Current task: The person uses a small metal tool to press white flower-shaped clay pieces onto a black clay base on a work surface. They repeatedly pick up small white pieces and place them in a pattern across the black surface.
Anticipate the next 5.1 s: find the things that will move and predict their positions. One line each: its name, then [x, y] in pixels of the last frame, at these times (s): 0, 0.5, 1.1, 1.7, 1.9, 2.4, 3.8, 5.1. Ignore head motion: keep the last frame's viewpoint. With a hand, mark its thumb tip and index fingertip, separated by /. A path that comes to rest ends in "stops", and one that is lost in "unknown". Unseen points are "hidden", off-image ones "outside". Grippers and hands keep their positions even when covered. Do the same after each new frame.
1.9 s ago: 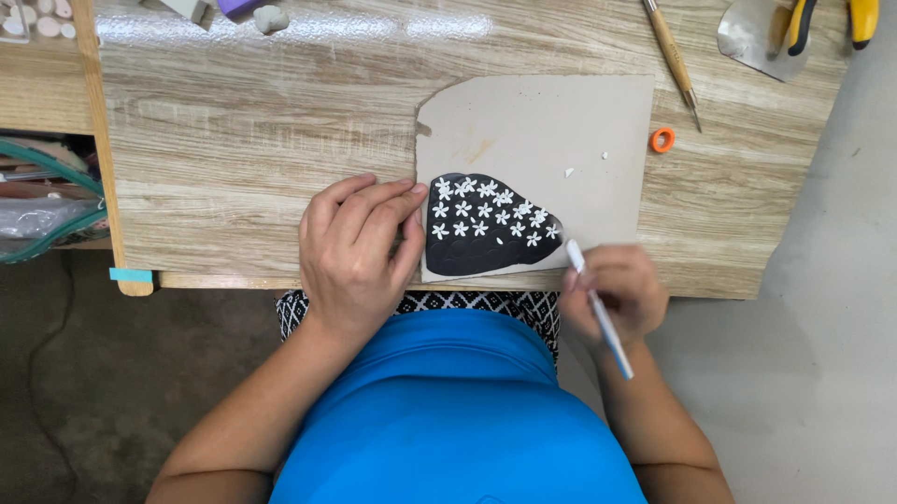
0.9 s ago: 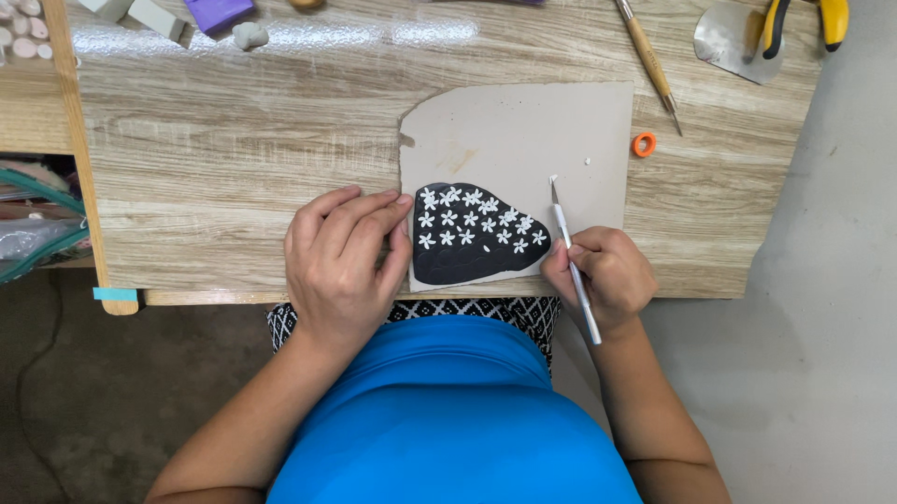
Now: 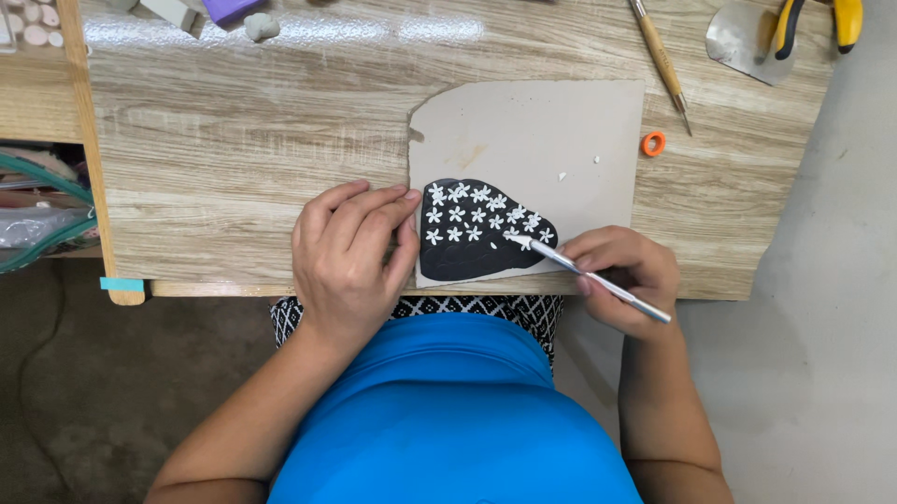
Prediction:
silver craft knife: [586, 276] [581, 269] [581, 268] [638, 242] [621, 261] [584, 261] [605, 216] [579, 180]
right hand: [569, 277]/[572, 275] [560, 270]/[576, 271] [560, 269]/[574, 269] [623, 259]/[625, 222] [590, 226]/[619, 229] [569, 229]/[578, 248] [562, 223]/[561, 210] [545, 210]/[578, 163]

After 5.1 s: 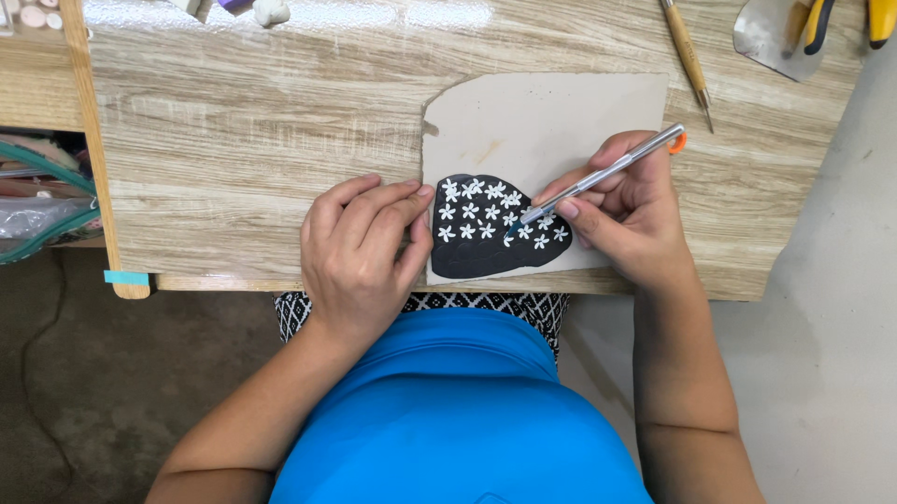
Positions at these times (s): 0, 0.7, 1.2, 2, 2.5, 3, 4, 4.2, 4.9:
silver craft knife: [597, 178] [645, 246] [605, 262] [599, 260] [596, 260] [520, 339] [447, 313] stops
left hand: [418, 207]/[426, 200] [420, 206]/[426, 200] [421, 205]/[429, 198] [422, 205]/[428, 198] [422, 206]/[428, 199] [506, 305]/[506, 302] [492, 282]/[487, 278] stops
right hand: [560, 208]/[596, 160] [618, 238]/[645, 222] [587, 231]/[600, 249] [588, 228]/[593, 246] [586, 227]/[592, 247] [486, 319]/[513, 337] [567, 293]/[568, 276] stops

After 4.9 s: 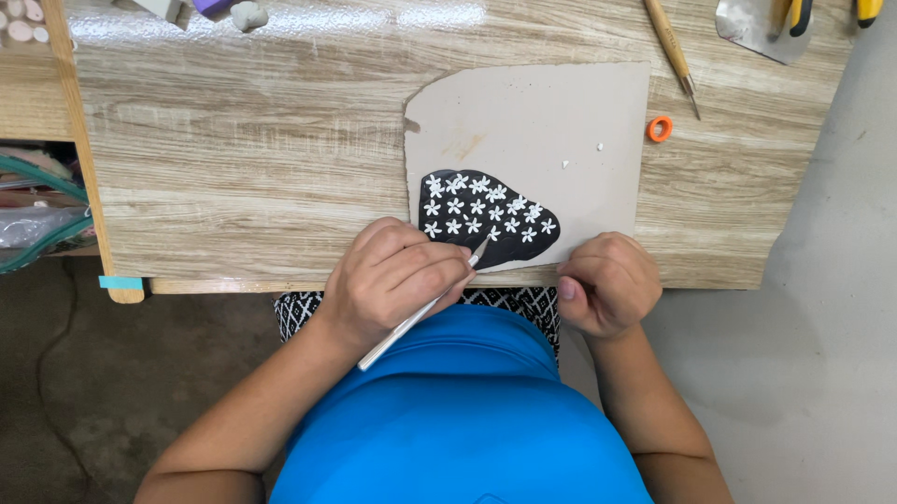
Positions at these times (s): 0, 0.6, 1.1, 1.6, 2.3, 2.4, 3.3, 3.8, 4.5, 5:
silver craft knife: [426, 305] [427, 303] [427, 301] [430, 323] [581, 289] [607, 258] [590, 253] [585, 252] [518, 331] [398, 225]
left hand: [472, 276]/[470, 270] [471, 276]/[469, 269] [471, 271]/[468, 266] [474, 291]/[470, 287] [443, 256]/[439, 232] [408, 218]/[409, 202] [407, 205]/[412, 206] [407, 206]/[412, 207] [508, 293]/[506, 287] [467, 240]/[463, 231]
right hand: [554, 283]/[555, 271] [554, 282]/[555, 273] [553, 284]/[554, 274] [522, 312]/[530, 300] [547, 313]/[560, 321] [576, 259]/[607, 243] [575, 224]/[584, 246] [573, 226]/[581, 246] [511, 297]/[530, 318] [561, 271]/[594, 248]

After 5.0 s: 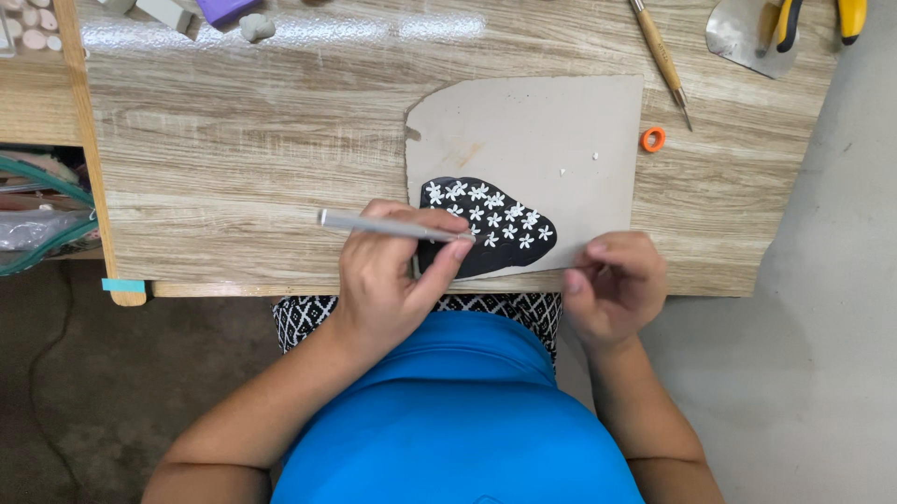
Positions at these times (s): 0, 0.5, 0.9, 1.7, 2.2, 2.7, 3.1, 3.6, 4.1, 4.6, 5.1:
silver craft knife: [399, 228] [433, 175] [430, 174] [442, 169] [444, 169] [444, 171] [441, 173] [426, 191] [566, 363] [591, 273] [599, 268]
left hand: [467, 243]/[464, 235] [474, 221]/[440, 142] [468, 219]/[470, 184] [462, 206]/[460, 167] [466, 206]/[464, 165] [468, 207]/[466, 172] [467, 205]/[466, 179] [460, 222]/[462, 188] [497, 332]/[505, 302] [408, 202]/[421, 186] [399, 199]/[416, 182]
right hand: [559, 275]/[591, 253] [595, 241]/[607, 225] [602, 250]/[598, 227] [598, 249]/[598, 225] [598, 251]/[597, 227] [596, 251]/[593, 226] [595, 251]/[592, 226] [599, 263]/[597, 236] [531, 359]/[531, 339] [561, 244]/[571, 233] [566, 234]/[594, 242]

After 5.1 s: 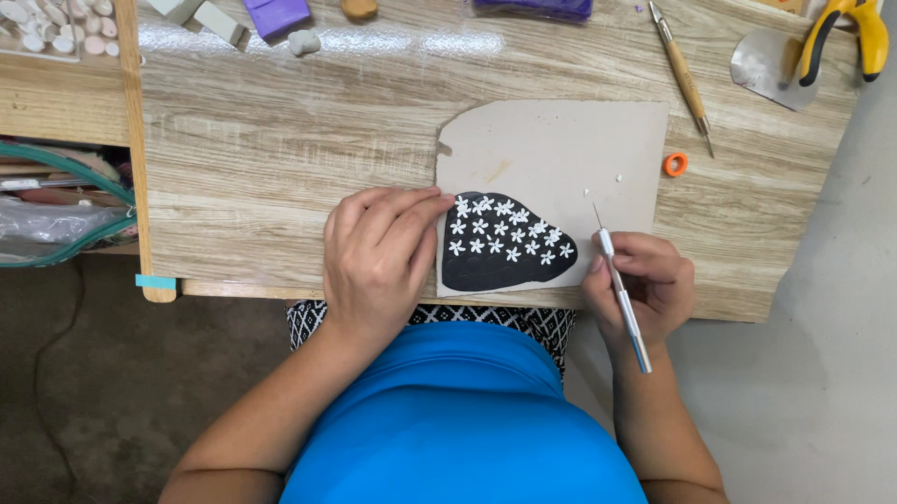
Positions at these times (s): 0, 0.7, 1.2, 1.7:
silver craft knife: [619, 288] [615, 283] [638, 266] [635, 276]
right hand: [588, 254]/[615, 263] [594, 246]/[610, 266] [624, 225]/[634, 241] [609, 238]/[624, 254]

